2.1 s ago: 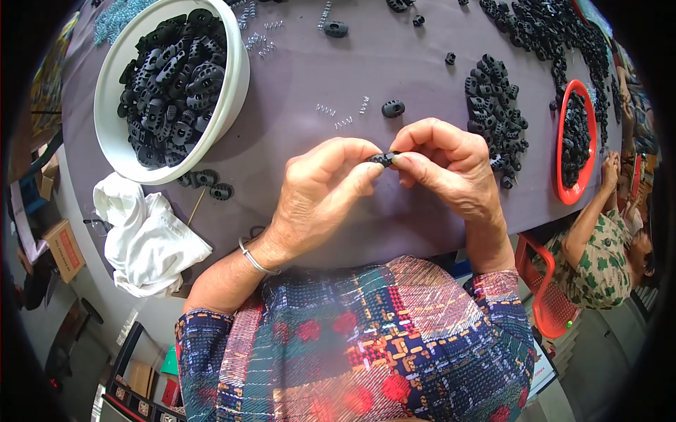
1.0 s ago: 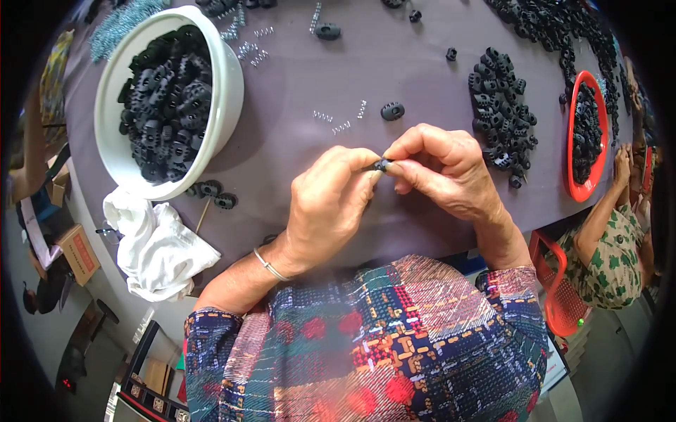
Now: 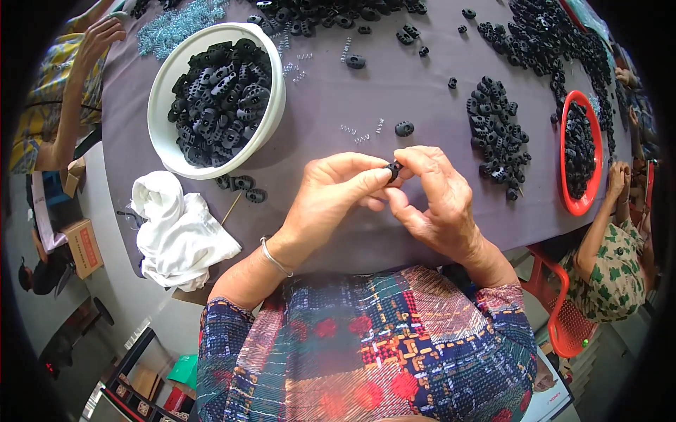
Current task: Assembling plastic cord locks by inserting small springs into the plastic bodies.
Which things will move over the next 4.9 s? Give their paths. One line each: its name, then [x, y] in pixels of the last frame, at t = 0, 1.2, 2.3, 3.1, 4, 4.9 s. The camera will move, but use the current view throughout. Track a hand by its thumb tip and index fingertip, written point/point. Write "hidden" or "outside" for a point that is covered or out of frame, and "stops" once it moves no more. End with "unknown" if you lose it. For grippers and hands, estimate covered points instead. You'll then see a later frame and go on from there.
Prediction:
black cord lock body: [391, 173] [382, 188] [389, 184] stops
left hand: [380, 175]/[389, 169] [378, 178]/[387, 178] [386, 177]/[391, 176] [386, 180]/[394, 184] [385, 193]/[383, 184] [384, 186]/[384, 181]
right hand: [396, 193]/[399, 156] [380, 195]/[390, 158] [383, 193]/[398, 160] [393, 191]/[406, 160] stops

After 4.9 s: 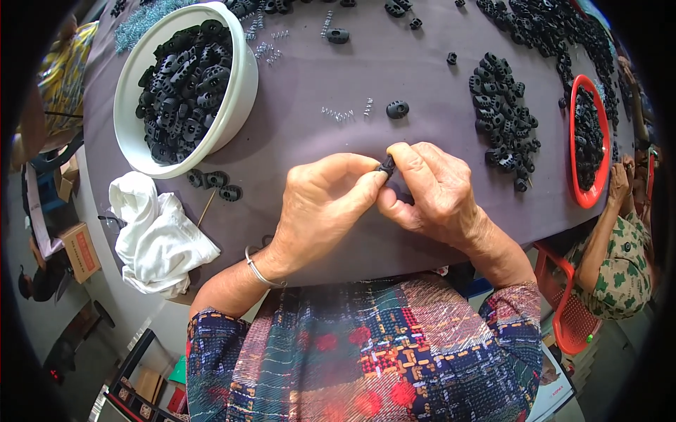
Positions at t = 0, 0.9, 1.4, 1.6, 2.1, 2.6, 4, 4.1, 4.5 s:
small black cord lock plunger: [390, 161] [408, 159] [414, 152] [411, 148] [411, 152] [411, 152] [403, 172] [401, 171] [395, 165]
left hand: [376, 177]/[376, 172] [370, 164]/[379, 163] [374, 171]/[391, 169] [373, 174]/[392, 173] [373, 168]/[388, 166] [376, 167]/[390, 166] [384, 183]/[389, 169] [383, 182]/[388, 167] [380, 177]/[385, 162]
right hand: [391, 183]/[395, 151] [410, 166]/[399, 159] [418, 155]/[403, 145] [417, 150]/[403, 139] [418, 147]/[405, 138] [419, 154]/[411, 139] [415, 175]/[413, 163] [415, 174]/[413, 163] [409, 168]/[407, 158]

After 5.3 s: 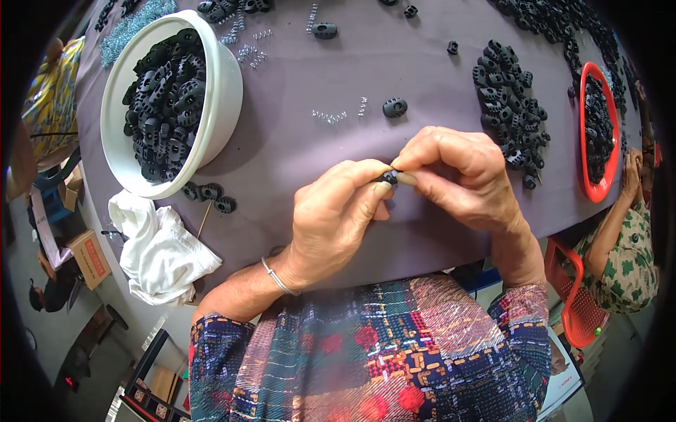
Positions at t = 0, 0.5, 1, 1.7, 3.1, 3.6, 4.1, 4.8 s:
black cord lock body: [386, 178] [386, 165] [385, 165] [385, 168] [380, 162] [385, 167] [387, 168] [380, 170]
small black cord lock plunger: [395, 174] [397, 163] [398, 163] [397, 163] [390, 160] [392, 160] [397, 164] [390, 168]
right hand: [414, 175]/[405, 165] [410, 165]/[402, 154] [410, 164]/[403, 156] [408, 166]/[401, 159] [401, 162]/[393, 153] [400, 180]/[396, 150] [407, 164]/[398, 159] [399, 170]/[396, 166]

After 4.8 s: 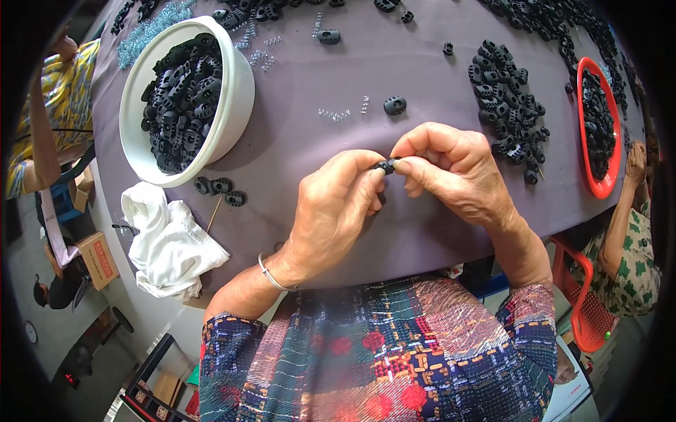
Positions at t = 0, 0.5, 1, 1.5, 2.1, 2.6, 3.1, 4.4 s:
right hand: [401, 165]/[398, 162] [402, 162]/[396, 158] [402, 164]/[396, 160] [404, 169]/[397, 159] [394, 188]/[393, 153] [385, 186]/[383, 148] [383, 181]/[386, 143] [388, 181]/[402, 159]

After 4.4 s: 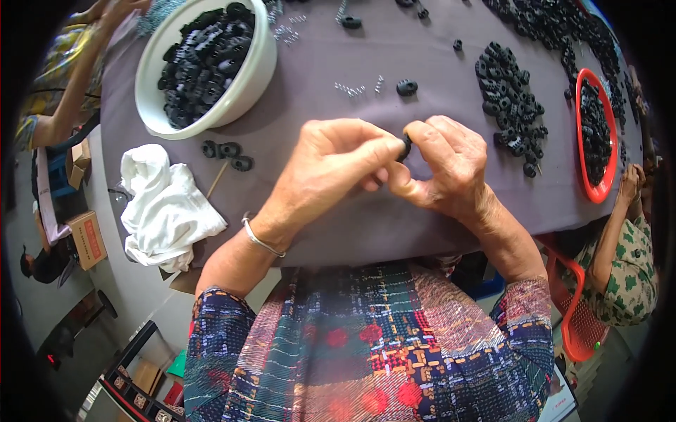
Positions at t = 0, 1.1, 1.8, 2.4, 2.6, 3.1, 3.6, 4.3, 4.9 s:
black cord lock body: [402, 149] [287, 45] hidden hidden hidden hidden hidden hidden hidden
black cord lock body: [407, 88] [407, 88] [412, 93] [416, 94] [414, 119] [426, 165] [434, 205] [436, 206] [434, 211]
handful of black cord lock parts: [411, 4] [411, 4] [411, 4] [411, 4] [411, 4] [411, 4] [411, 4] [411, 4] [412, 62]
left hand: [395, 146]/[395, 151] [287, 67]/[274, 52] [211, 59]/[198, 37] [381, 113]/[375, 88] [395, 121]/[399, 122] [394, 154]/[399, 158] [426, 214]/[428, 211] [432, 212]/[436, 205] [427, 222]/[433, 213]
right hand: [395, 159]/[411, 137] [430, 101]/[426, 92] [410, 97]/[413, 82] [416, 108]/[426, 79] [415, 128]/[423, 94] [412, 160]/[412, 128] [430, 135]/[426, 97] [435, 4]/[445, 1] [407, 72]/[406, 48]

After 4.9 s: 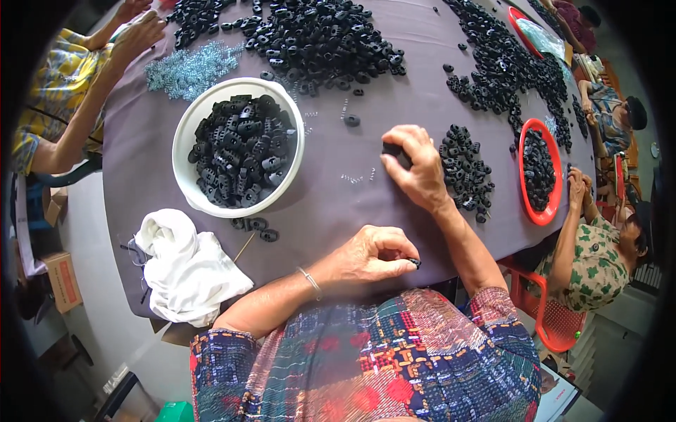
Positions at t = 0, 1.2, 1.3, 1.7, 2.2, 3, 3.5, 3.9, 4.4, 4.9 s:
black cord lock body: [413, 262] [410, 267] [411, 266] [410, 266] [412, 262] [405, 237] [404, 237] [406, 233] [405, 249] [406, 251]
small metal spring: [372, 174] [372, 174] [372, 174] [372, 174] [372, 174] [418, 234] hidden hidden hidden hidden
handful of black cord lock parts: [395, 153] [392, 183] stops
left hand: [408, 270]/[411, 262] [406, 271]/[407, 263] [406, 273]/[408, 264] [407, 272]/[409, 264] [410, 267]/[411, 261] [400, 242]/[405, 233] [400, 243]/[404, 233] [400, 242]/[404, 234] [402, 255]/[404, 249] [403, 256]/[406, 250]
right hand: [388, 157]/[389, 139] [401, 190]/[395, 177] [389, 190]/[382, 180] [392, 177]/[384, 164] [385, 176]/[383, 170] [420, 236]/[424, 230] [420, 236]/[420, 232] [426, 227]/[427, 218] [425, 184]/[424, 171] [417, 186]/[420, 174]

